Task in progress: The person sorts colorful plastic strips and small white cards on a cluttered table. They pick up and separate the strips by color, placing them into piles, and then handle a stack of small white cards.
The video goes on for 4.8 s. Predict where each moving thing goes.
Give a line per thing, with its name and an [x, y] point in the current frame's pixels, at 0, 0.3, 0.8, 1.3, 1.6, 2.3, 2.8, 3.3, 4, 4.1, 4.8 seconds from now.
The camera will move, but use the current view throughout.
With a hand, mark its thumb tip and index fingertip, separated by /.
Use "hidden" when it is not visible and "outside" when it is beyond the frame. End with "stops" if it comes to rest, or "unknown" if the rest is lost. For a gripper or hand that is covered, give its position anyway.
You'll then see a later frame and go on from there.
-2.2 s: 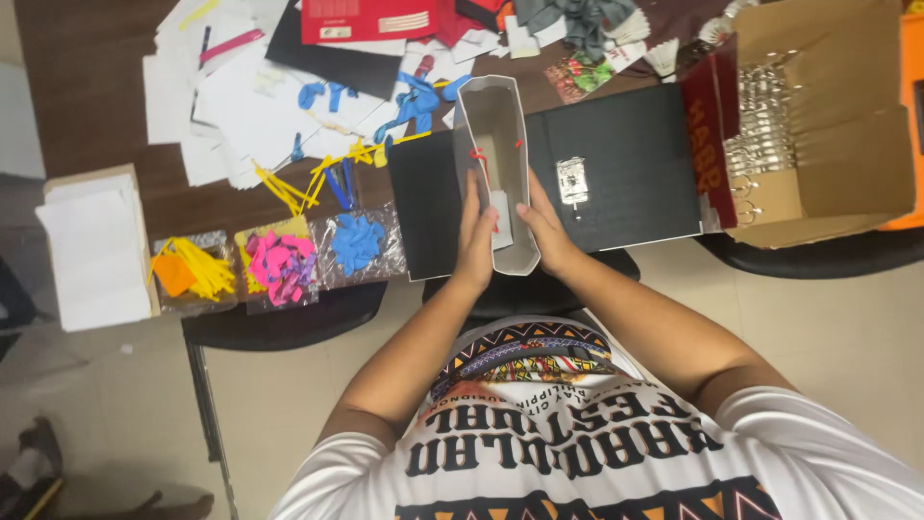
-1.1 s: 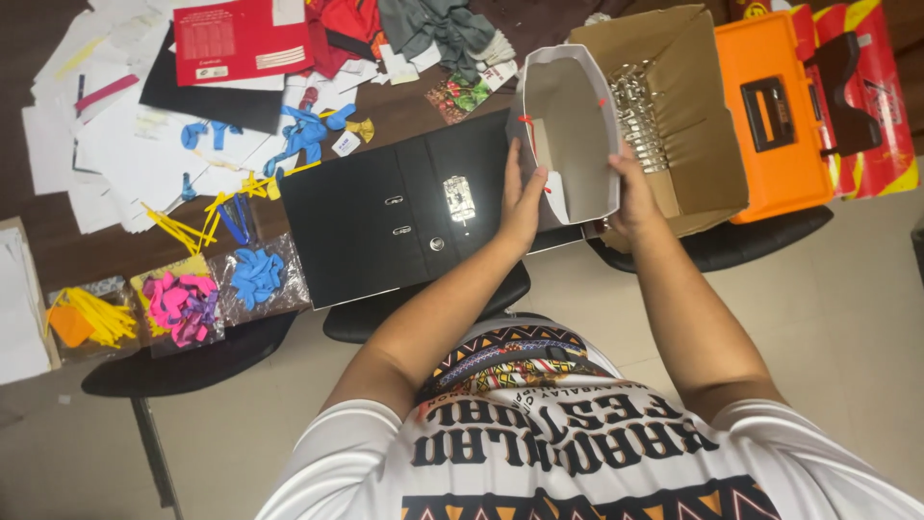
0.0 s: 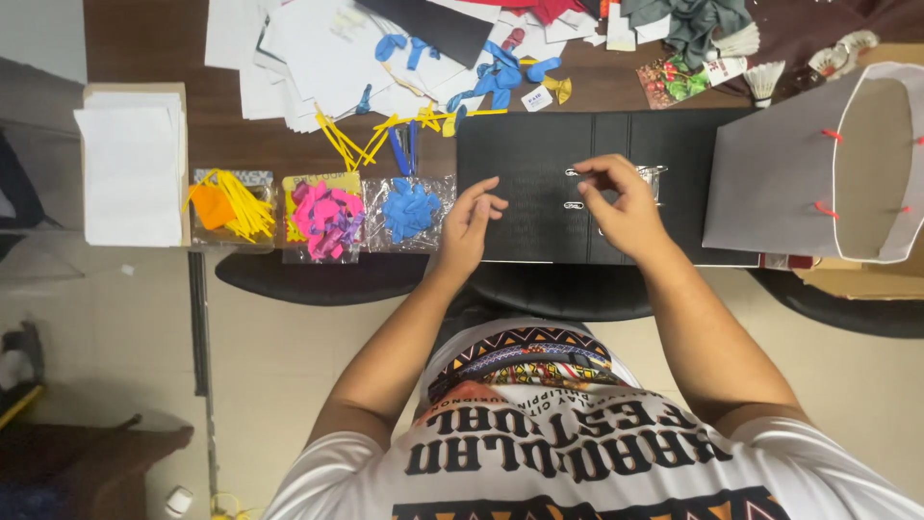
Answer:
long yellow balloon strip: [479, 113] [479, 113] [479, 113] [520, 108] [467, 88] [478, 187] [455, 178] [355, 198] [294, 198] [294, 195] hidden
left hand: [487, 200]/[496, 180] [432, 201]/[439, 183] [403, 201]/[410, 188] [399, 203]/[404, 190] [409, 204]/[414, 192] [479, 196]/[476, 182] [457, 196]/[447, 168] [357, 220]/[372, 215] [303, 228]/[317, 227] [302, 226]/[308, 218] [350, 191]/[352, 177]
right hand: [583, 184]/[581, 168] [515, 195]/[506, 178] [472, 182]/[465, 151] [497, 140]/[490, 115] [487, 113]/[480, 93] [486, 190]/[493, 174] [460, 174]/[458, 165] [360, 180]/[358, 172] [288, 176]/[286, 170] [285, 166]/[284, 160] [398, 171]/[401, 160]

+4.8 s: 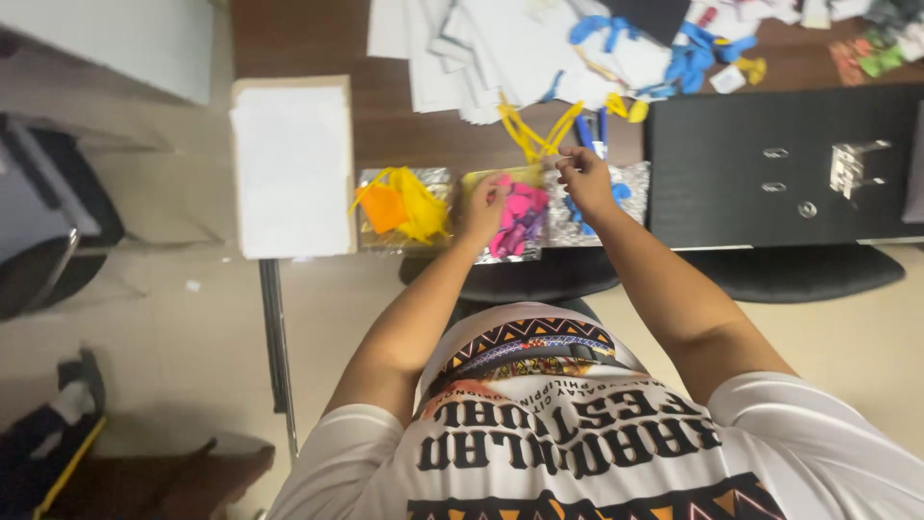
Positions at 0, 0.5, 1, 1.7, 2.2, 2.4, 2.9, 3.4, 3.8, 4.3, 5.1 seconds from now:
long yellow balloon strip: [562, 126] [562, 126] [565, 142] [621, 115] [617, 129] [606, 127] [608, 102] [641, 59] [612, 84] [578, 98] [451, 152]
left hand: [503, 188]/[503, 173] [558, 98]/[557, 83] [552, 128]/[553, 115] [604, 116]/[607, 132] [592, 129]/[596, 144] [575, 130]/[576, 147] [571, 113]/[575, 97] [613, 83]/[609, 110] [595, 89]/[600, 105] [573, 138]/[578, 154] [473, 187]/[477, 195]
right hand: [558, 164]/[558, 152] [595, 172]/[583, 144] [591, 163]/[575, 144] [651, 107]/[655, 95] [634, 132]/[641, 120] [639, 122]/[642, 113] [614, 93]/[610, 78] [659, 32]/[669, 1] [635, 77]/[612, 98] [579, 84]/[565, 89] [443, 136]/[447, 132]

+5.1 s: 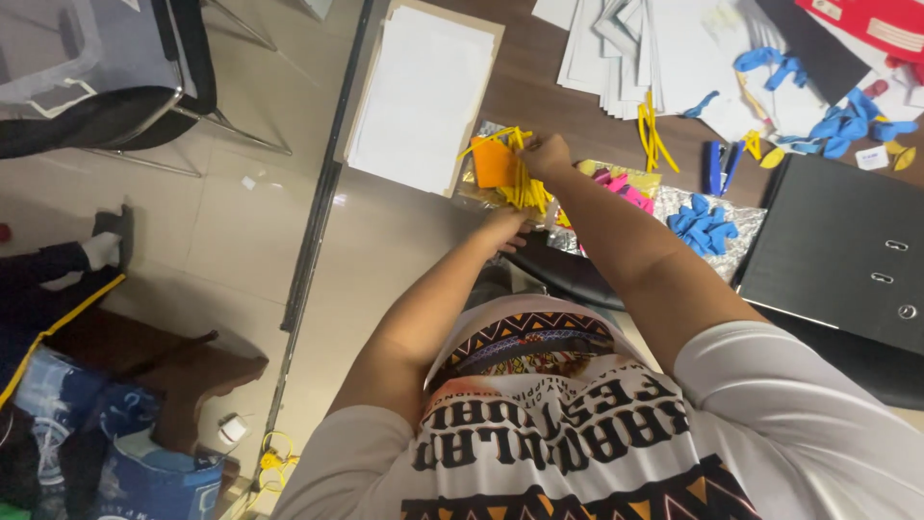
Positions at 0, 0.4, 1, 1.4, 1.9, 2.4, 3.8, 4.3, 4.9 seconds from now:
long yellow balloon strip: [645, 136] [645, 136] [645, 136] [645, 136] [662, 139] [815, 179] outside outside outside
left hand: [530, 209]/[531, 217] [551, 170]/[555, 160] [621, 150]/[629, 142] [602, 168]/[606, 158] [566, 191]/[571, 178] [584, 202]/[592, 194] [752, 174]/[786, 225] [765, 207]/[772, 212] [744, 205]/[756, 212]
right hand: [517, 153]/[522, 150] [581, 140]/[584, 132] [705, 182]/[705, 174] [630, 171]/[628, 154] [641, 152]/[635, 148] [715, 162]/[716, 155] [818, 218]/[815, 207] [801, 203]/[796, 183] [803, 182]/[777, 171]

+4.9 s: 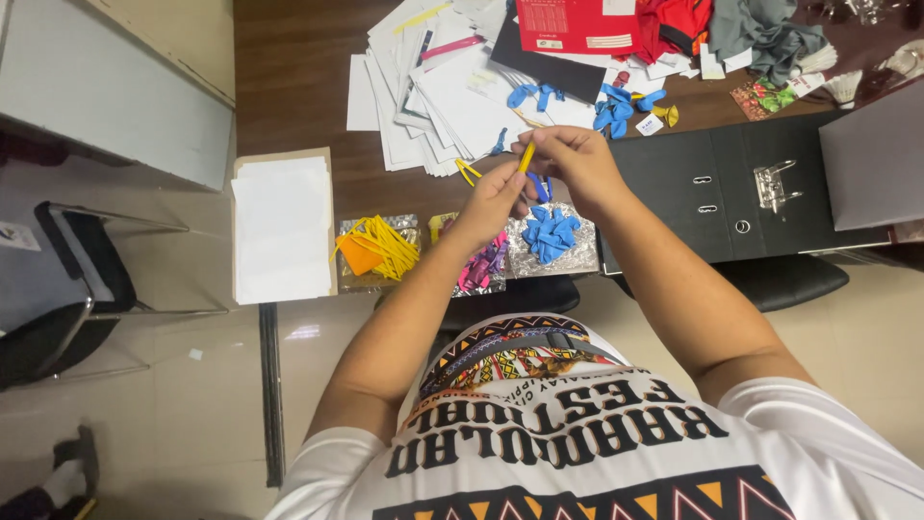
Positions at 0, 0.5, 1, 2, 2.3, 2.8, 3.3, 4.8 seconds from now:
long yellow balloon strip: [525, 157] [443, 184] [374, 217] hidden hidden hidden hidden hidden
long yellow balloon strip: [468, 170] [468, 170] [468, 170] [468, 170] [468, 170] [489, 150] [525, 144] [549, 132]
left hand: [521, 173]/[537, 175] [457, 210]/[467, 219] [394, 241]/[407, 240] [478, 178]/[480, 176] [486, 154]/[480, 152] [487, 155]/[483, 160] [529, 200]/[523, 179] [525, 197]/[541, 211]
right hand: [536, 140]/[521, 138] [445, 181]/[440, 191] [378, 206]/[385, 199] [523, 171]/[521, 160] [563, 169]/[558, 162] [570, 178]/[565, 173] [518, 156]/[512, 161] [555, 127]/[553, 106]

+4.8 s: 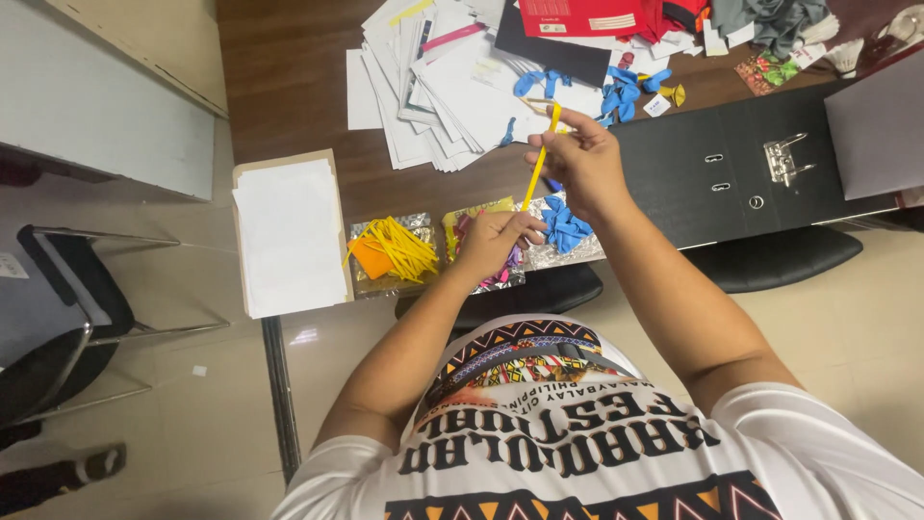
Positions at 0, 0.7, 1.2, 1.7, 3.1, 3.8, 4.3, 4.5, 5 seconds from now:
long yellow balloon strip: [541, 156] [576, 128] [576, 140] [576, 147] hidden [382, 231] hidden hidden hidden
left hand: [523, 214]/[541, 226] [541, 204]/[562, 222] [545, 179]/[579, 193] [531, 141]/[580, 134] [448, 239]/[451, 243] [400, 255]/[415, 261] [393, 244]/[405, 246] [416, 232]/[428, 230] [496, 203]/[507, 204]
right hand: [549, 141]/[546, 118] [572, 134]/[589, 82] [588, 162]/[579, 162] [638, 130]/[617, 131] [453, 221]/[443, 225] [373, 221]/[373, 213] [398, 220]/[398, 202] [445, 215]/[446, 201] [553, 195]/[551, 184]

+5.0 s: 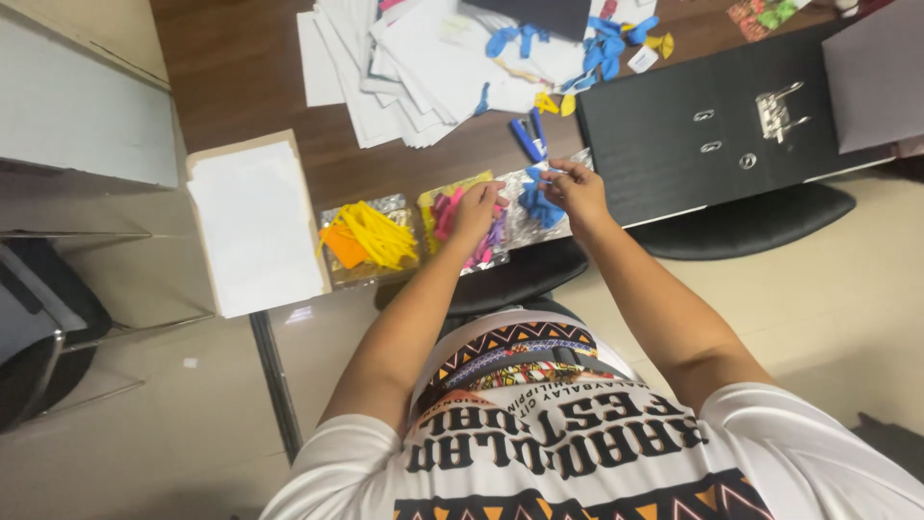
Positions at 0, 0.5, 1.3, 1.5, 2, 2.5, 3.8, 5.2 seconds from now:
small blue balloon: [482, 98] [482, 98] [498, 90] [495, 91] [508, 113] [568, 208] hidden hidden
left hand: [494, 186]/[505, 185] [532, 170]/[540, 168] [474, 159]/[480, 154] [461, 167]/[468, 163] [476, 179]/[480, 174] [560, 223]/[558, 216] [571, 162]/[565, 149] [559, 155]/[558, 145]
right hand: [554, 173]/[551, 161] [574, 151]/[566, 141] [493, 114]/[493, 91] [487, 108]/[491, 83] [525, 124]/[516, 110] [575, 216]/[563, 201] [602, 138]/[589, 124] [597, 160]/[585, 143]

